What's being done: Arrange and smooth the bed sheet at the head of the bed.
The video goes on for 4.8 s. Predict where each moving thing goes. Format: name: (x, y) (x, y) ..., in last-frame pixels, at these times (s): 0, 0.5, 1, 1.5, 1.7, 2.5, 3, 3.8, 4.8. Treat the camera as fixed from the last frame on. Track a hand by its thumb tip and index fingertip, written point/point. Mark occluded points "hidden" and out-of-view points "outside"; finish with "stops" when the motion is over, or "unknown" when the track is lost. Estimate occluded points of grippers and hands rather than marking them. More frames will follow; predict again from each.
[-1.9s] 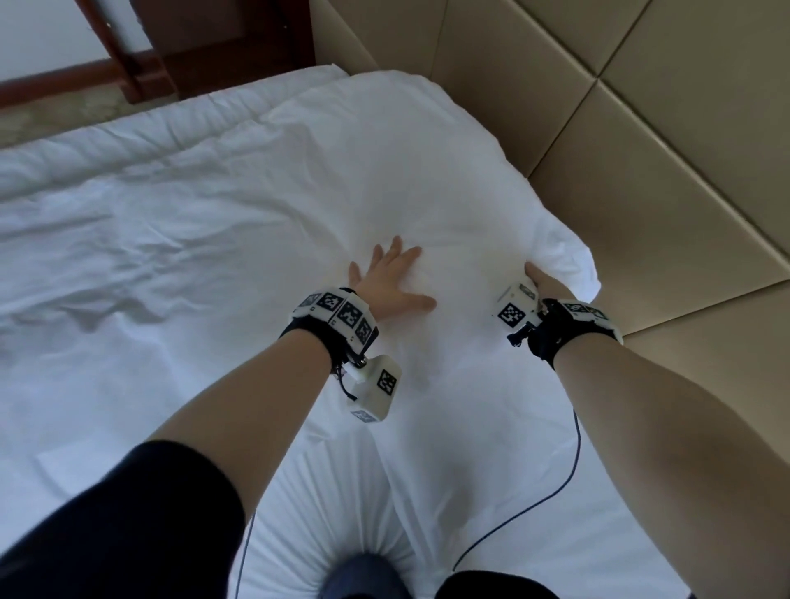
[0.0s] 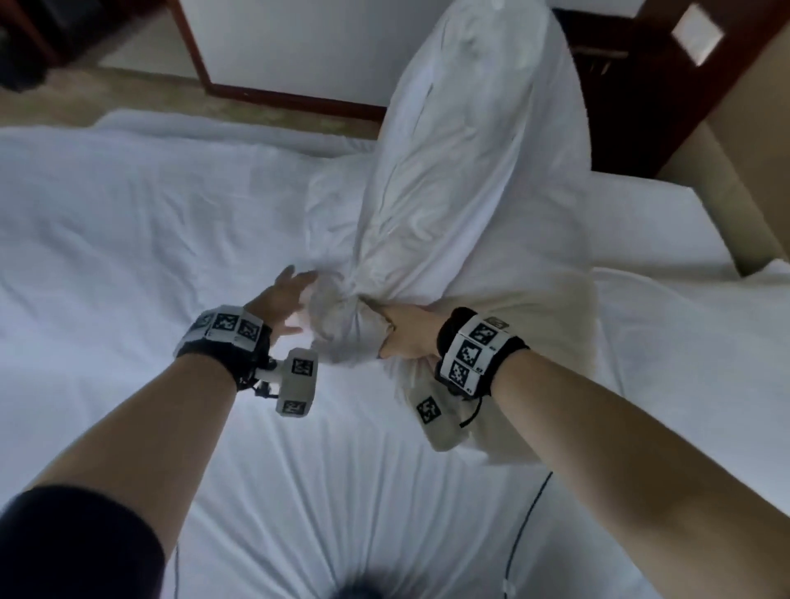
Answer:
white duvet: (370, 259) (357, 227) (359, 248) (315, 242) (316, 246) (299, 249) (288, 282) (304, 261) (320, 278)
left hand: (318, 269)/(308, 274) (464, 284)/(434, 196) (365, 261)/(366, 268) (359, 264)/(339, 261) (360, 272)/(327, 262) (359, 256)/(352, 266) (331, 317)/(312, 325) (338, 292)/(330, 269) (251, 312)/(258, 338)

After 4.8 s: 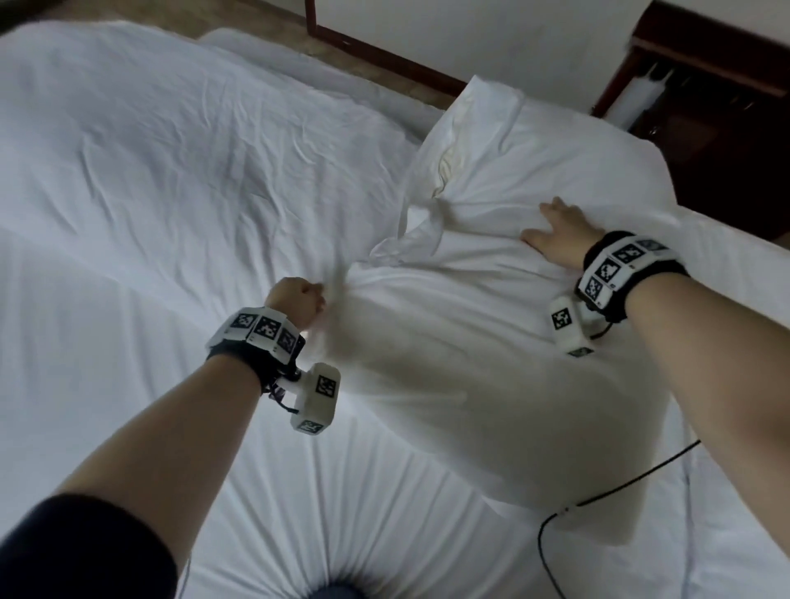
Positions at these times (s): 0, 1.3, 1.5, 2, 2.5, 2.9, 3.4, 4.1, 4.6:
white duvet: (395, 259) (387, 264) (427, 243) (462, 264) (453, 255) (451, 237) (461, 231) (473, 237) (434, 223)
left hand: (319, 278)/(320, 307) (315, 293)/(299, 269) (422, 196)/(408, 183) (499, 126)/(442, 159) (512, 132)/(483, 138) (491, 46)/(479, 66) (477, 73)/(460, 67) (508, 154)/(488, 116) (448, 312)/(432, 251)
right hand: (522, 230)/(545, 205) (482, 209)/(496, 165) (550, 227)/(578, 190) (561, 232)/(605, 214) (559, 230)/(604, 213) (554, 230)/(595, 210) (556, 234)/(594, 213) (606, 239)/(633, 208) (497, 298)/(548, 250)

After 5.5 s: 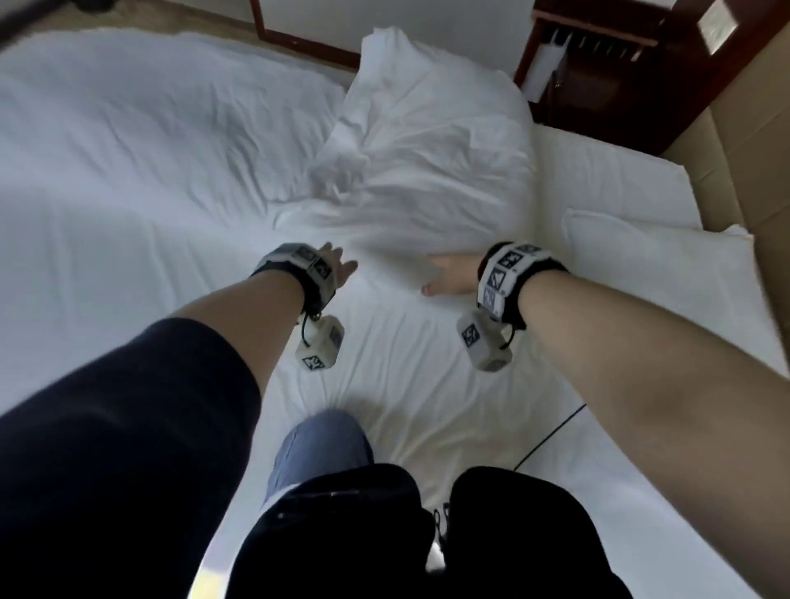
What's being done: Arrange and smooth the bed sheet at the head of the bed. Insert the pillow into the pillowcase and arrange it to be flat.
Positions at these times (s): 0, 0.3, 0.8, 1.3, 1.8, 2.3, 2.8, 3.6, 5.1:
white duvet: (339, 154) (339, 154) (339, 154) (339, 154) (339, 154) (339, 154) (339, 154) (339, 154) outside
left hand: (346, 265)/(334, 250) (313, 312)/(289, 295) outside outside outside outside outside outside outside
right hand: (420, 290)/(432, 254) (369, 360)/(385, 329) outside outside outside outside outside outside outside

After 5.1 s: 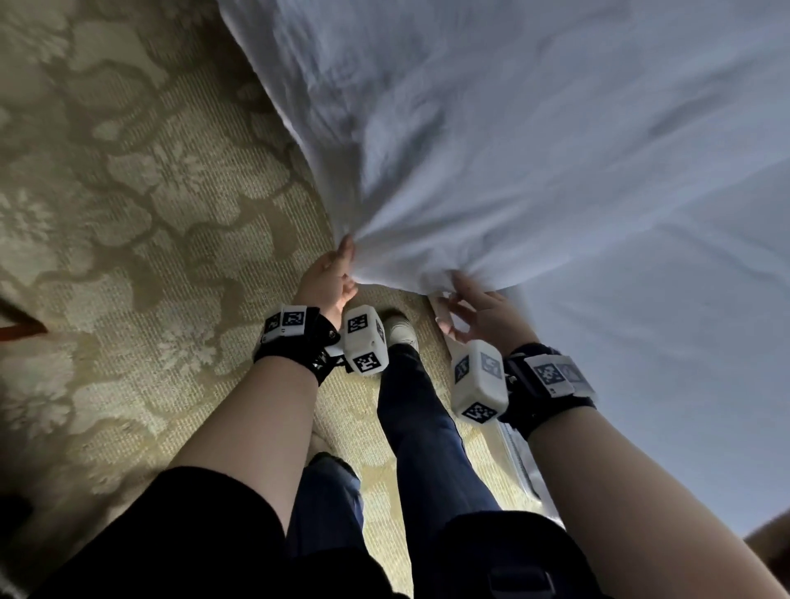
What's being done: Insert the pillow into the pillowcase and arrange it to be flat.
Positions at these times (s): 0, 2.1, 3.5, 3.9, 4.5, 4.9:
white duvet: (531, 117) (490, 150) hidden hidden outside outside
left hand: (352, 234)/(358, 263) (383, 272)/(384, 272) unknown
right hand: (451, 278)/(449, 292) (379, 265)/(372, 274) unknown

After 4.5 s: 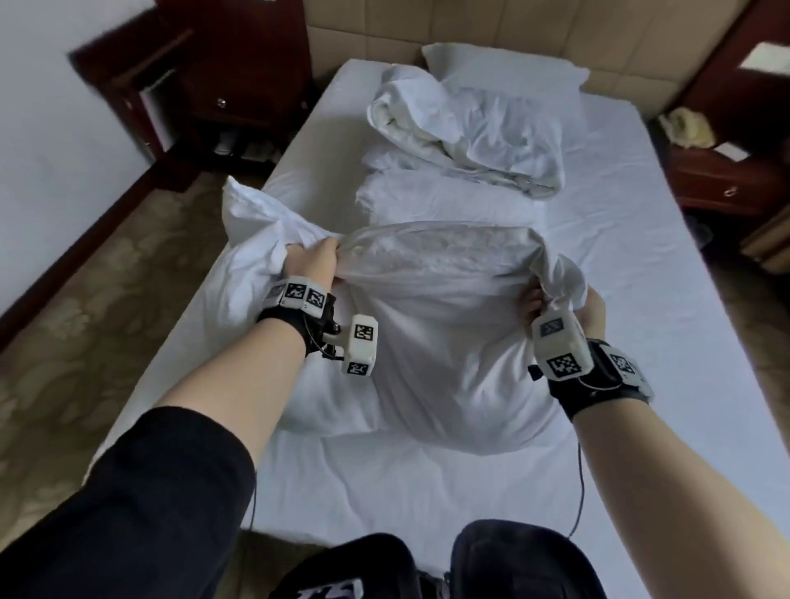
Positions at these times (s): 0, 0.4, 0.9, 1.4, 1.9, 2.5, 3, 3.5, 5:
white duvet: (432, 259) (474, 207) (458, 221) (450, 219) (443, 229) (430, 243) (426, 246) (428, 233) (424, 244)
left hand: (337, 234)/(325, 248) (418, 139)/(405, 146) (431, 176)/(424, 212) (454, 216)/(435, 235) (392, 263)/(388, 246) (322, 293)/(299, 289) (300, 299)/(294, 311) (276, 281)/(278, 291) (333, 222)/(315, 216)
right hand: (567, 275)/(550, 272) (598, 207)/(590, 190) (567, 232)/(536, 228) (539, 233)/(524, 238) (551, 306)/(550, 310) (545, 349)/(550, 382) (520, 358)/(515, 380) (551, 348)/(568, 354) (511, 264)/(520, 269)

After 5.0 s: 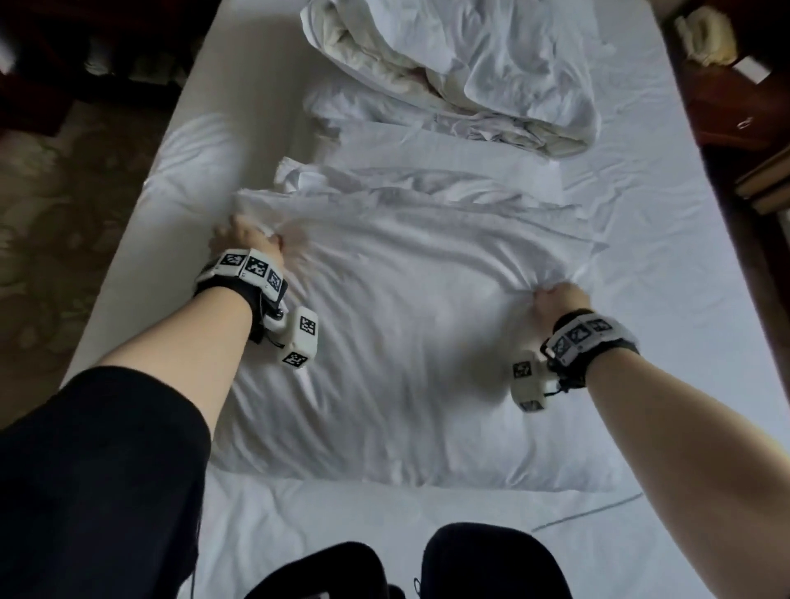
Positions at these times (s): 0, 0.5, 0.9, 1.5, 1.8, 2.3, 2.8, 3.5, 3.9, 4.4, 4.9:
white duvet: (420, 266) (423, 256) (431, 239) (429, 233) (432, 243) (429, 262) (389, 226) stops
left hand: (275, 238)/(245, 227) (319, 195)/(309, 207) (318, 149)/(306, 157) (367, 259)/(321, 200) (377, 271)/(339, 242) (478, 355)/(464, 303) (534, 478)/(501, 422) outside outside outside outside
right hand: (543, 288)/(551, 289) (541, 225)/(544, 231) (541, 193)/(544, 195) (487, 272)/(530, 238) (482, 304)/(525, 296) (548, 358)/(555, 348) (648, 551)/(649, 519) outside outside outside outside

